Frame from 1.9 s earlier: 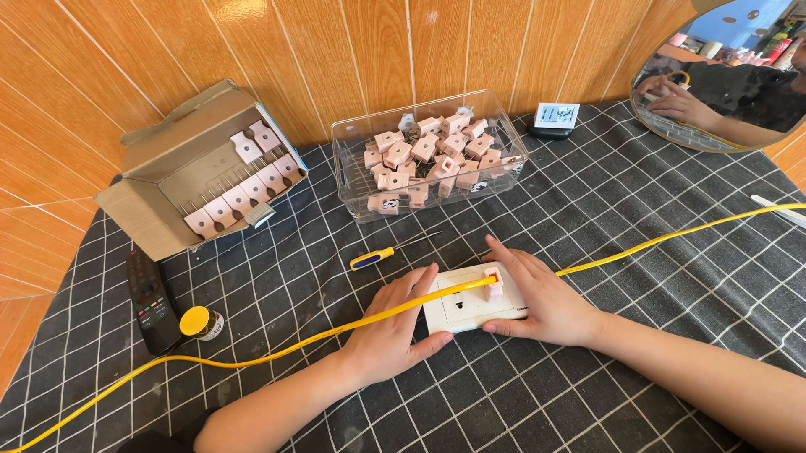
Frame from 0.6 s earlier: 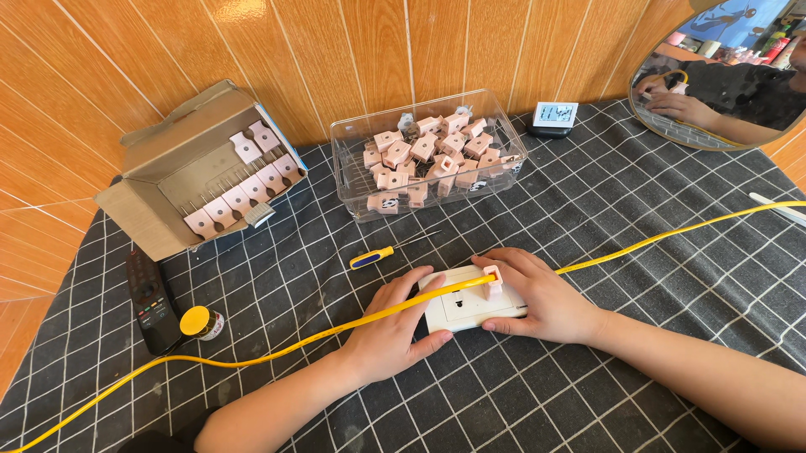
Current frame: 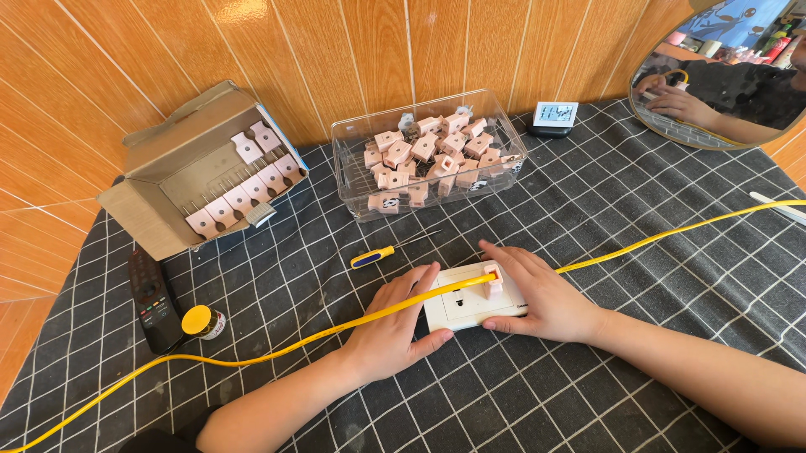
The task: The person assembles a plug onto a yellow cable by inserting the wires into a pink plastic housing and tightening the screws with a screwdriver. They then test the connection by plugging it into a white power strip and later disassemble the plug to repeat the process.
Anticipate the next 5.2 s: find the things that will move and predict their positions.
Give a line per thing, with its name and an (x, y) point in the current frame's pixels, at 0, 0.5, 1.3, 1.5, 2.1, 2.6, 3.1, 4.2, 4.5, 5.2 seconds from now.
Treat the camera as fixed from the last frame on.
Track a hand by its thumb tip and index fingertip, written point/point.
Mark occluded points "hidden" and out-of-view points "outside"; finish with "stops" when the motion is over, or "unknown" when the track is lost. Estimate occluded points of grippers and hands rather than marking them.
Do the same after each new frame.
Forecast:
white power strip: (474, 297) (474, 297) (474, 297) (474, 297) (475, 297) (474, 297) (474, 297) (463, 311) (461, 317) (608, 220)
pink plug housing: (492, 279) (492, 279) (492, 279) (492, 279) (492, 279) (492, 279) (492, 279) (491, 351) (483, 349) (430, 265)
yellow cable: (258, 360) (258, 360) (258, 360) (258, 360) (258, 360) (258, 360) (258, 360) (295, 343) (294, 344) (260, 314)
left hand: (448, 332)/(437, 266) (448, 332)/(439, 268) (449, 333)/(443, 278) (449, 332)/(442, 270) (449, 333)/(436, 266) (448, 332)/(437, 266) (449, 332)/(435, 266) (467, 375)/(487, 362) (469, 387)/(482, 373) (448, 326)/(436, 265)
right hand: (485, 329)/(483, 244) (485, 328)/(481, 248) (485, 327)/(474, 261) (484, 327)/(475, 259) (486, 328)/(484, 243) (486, 329)/(484, 242) (485, 329)/(484, 243) (489, 367)/(478, 303) (489, 368)/(475, 303) (604, 247)/(637, 189)

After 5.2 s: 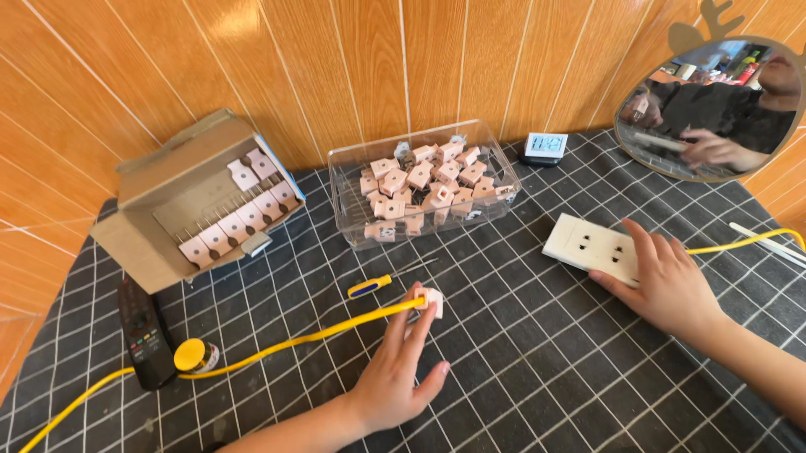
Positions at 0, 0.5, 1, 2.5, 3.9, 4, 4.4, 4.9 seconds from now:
pink plug housing: (429, 302) (452, 307) (481, 281) stops
yellow cable: (258, 356) (260, 354) (281, 352) (296, 347) stops
yellow and blue screwdriver: (382, 282) (382, 282) (382, 282) (416, 313) (412, 314) stops
left hand: (448, 364)/(436, 303) (455, 380)/(453, 319) (438, 385)/(453, 365) (419, 334)/(420, 313) (402, 318)/(413, 298) (408, 319)/(410, 287) (407, 319)/(400, 278) (405, 320)/(411, 291)
right hand: (597, 278)/(628, 222) (478, 288)/(455, 334) (493, 282)/(469, 273) (494, 289)/(466, 272) (484, 293)/(471, 267) stops

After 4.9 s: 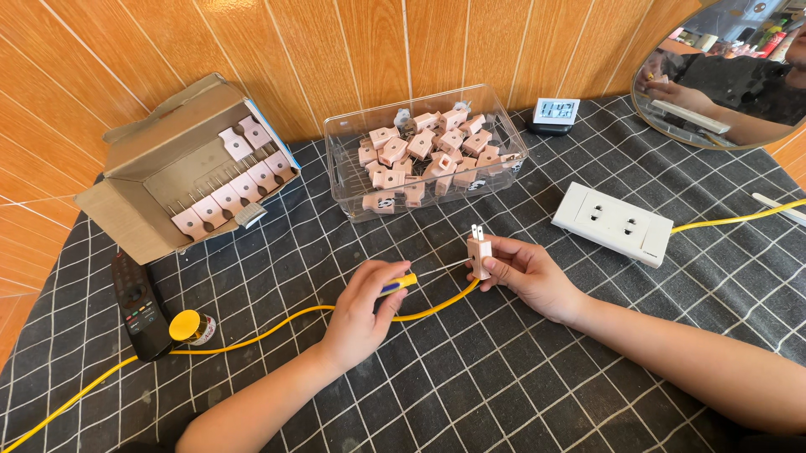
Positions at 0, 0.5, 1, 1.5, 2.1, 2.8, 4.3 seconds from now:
pink plug housing: (479, 257) (478, 259) (477, 259) (479, 257) (482, 255) (495, 257) (514, 238)
yellow and blue screwdriver: (405, 281) (404, 283) (403, 280) (406, 283) (406, 282) (400, 273) (394, 307)
left hand: (402, 291)/(408, 261) (393, 284)/(401, 264) (410, 292)/(405, 263) (402, 291)/(410, 271) (395, 286)/(402, 271) (400, 283)/(403, 264) (411, 303)/(405, 298)
right hand: (484, 262)/(471, 237) (482, 264)/(468, 239) (482, 265)/(468, 238) (483, 263)/(469, 238) (487, 258)/(469, 239) (496, 255)/(477, 243) (491, 250)/(507, 195)

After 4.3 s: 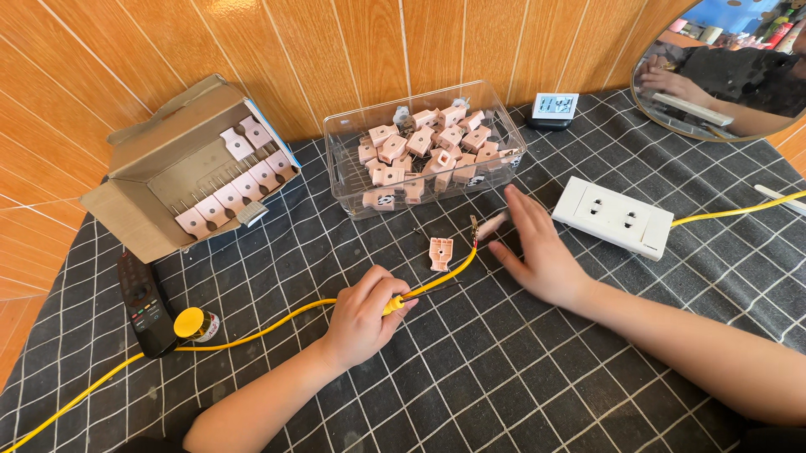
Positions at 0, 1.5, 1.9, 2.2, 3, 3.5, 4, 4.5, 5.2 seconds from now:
pink plug cover half: (491, 225) (499, 201) stops
yellow and blue screwdriver: (394, 303) (392, 302) (393, 302) (407, 318) (406, 312) (417, 306) (428, 329) (425, 323) (412, 292)
metal plug prong: (474, 224) (474, 224) (472, 234) (480, 235) (479, 235) (473, 241) (473, 253) (468, 250) (463, 246)
metal plug prong: hidden hidden hidden (485, 239) (497, 236) (495, 241) (484, 259) (486, 258) (491, 254)
left hand: (412, 299)/(405, 294) (409, 298)/(401, 294) (409, 299)/(402, 294) (421, 315)/(418, 311) (421, 315)/(429, 294) (419, 310)/(427, 296) (429, 336)/(435, 322) (426, 328)/(434, 315) (413, 303)/(421, 278)
right hand: (491, 246)/(506, 191) (498, 277)/(482, 285) (493, 262)/(474, 249) (495, 248)/(485, 268) (493, 247)/(485, 236) (495, 245)/(486, 239) (488, 258)/(481, 253) (491, 249)/(476, 229) (497, 247)/(479, 243)

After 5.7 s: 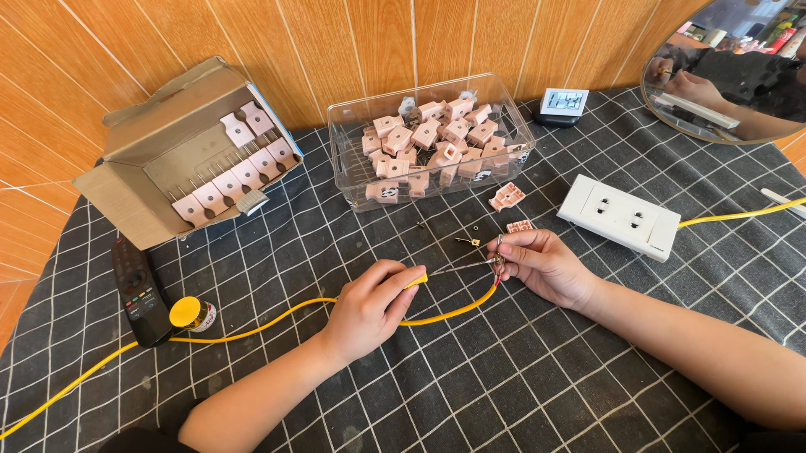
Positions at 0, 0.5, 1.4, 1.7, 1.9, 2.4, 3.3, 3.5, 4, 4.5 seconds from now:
pink plug housing: (519, 226) (519, 226) (519, 226) (519, 226) (519, 226) (519, 226) (519, 226) (519, 226) (521, 233) (488, 289)
yellow cable: (287, 312) (287, 311) (286, 313) (285, 313) (286, 312) (290, 338) (298, 342) stops
yellow and blue screwdriver: (417, 279) (419, 284) (415, 285) (420, 311) (423, 330) (423, 398) (445, 325) (448, 328) (447, 328) (438, 328)
metal plug prong: (496, 252) (492, 256) (489, 252) (497, 258) (503, 263) (502, 254) (472, 298) (474, 302) (480, 314) (478, 304)
left hand: (410, 287)/(425, 271) (408, 287)/(425, 275) (406, 280)/(418, 272) (435, 318)/(433, 299) (432, 327)/(432, 316) (424, 410)/(432, 400) (450, 299)/(467, 299) (456, 301)/(477, 299) (464, 310)/(467, 306) (460, 304)/(467, 301)
right hand: (502, 249)/(489, 243) (493, 255)/(485, 251) (491, 258)/(483, 255) (500, 247)/(490, 248) (500, 244)/(493, 257) (505, 243)/(493, 250) (479, 311)/(464, 289) (479, 315)/(462, 290) (514, 241)/(530, 215) (482, 298)/(474, 286)

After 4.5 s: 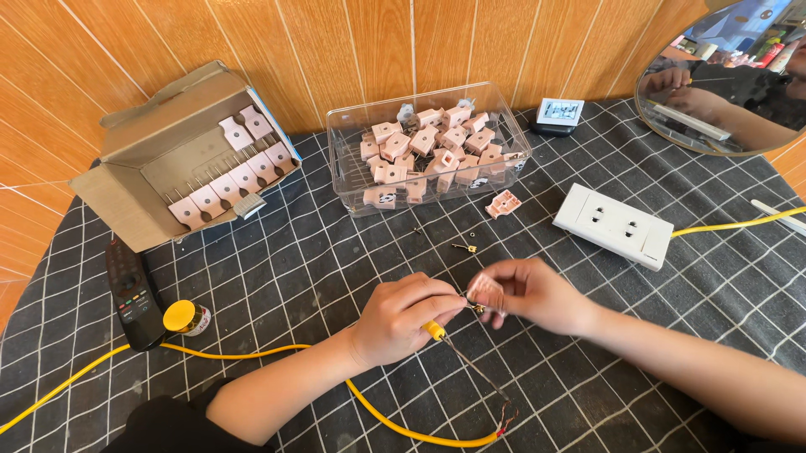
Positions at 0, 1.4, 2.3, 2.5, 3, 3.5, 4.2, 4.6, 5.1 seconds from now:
pink plug housing: (485, 292) (511, 246) stops
yellow and blue screwdriver: (435, 331) (447, 285) (445, 277) (454, 278) (456, 283) (457, 286) (471, 281) (462, 284) (425, 257)
metal plug prong: (475, 307) (504, 239) (500, 240) (501, 240) (496, 242) (497, 243) (496, 242) (492, 245) (505, 232)
left hand: (457, 307)/(464, 304) (450, 291)/(451, 277) (442, 283)/(445, 272) (450, 289)/(465, 277) (456, 297)/(470, 284) (451, 302)/(464, 290) (465, 309)/(473, 303) (460, 302)/(468, 291) (437, 264)/(432, 254)
right hand: (478, 302)/(470, 290) (495, 249)/(494, 235) (494, 254)/(492, 229) (497, 254)/(493, 227) (497, 259)/(493, 235) (498, 260)/(491, 232) (497, 259)/(491, 232) (493, 261)/(487, 234) (502, 231)/(480, 240)

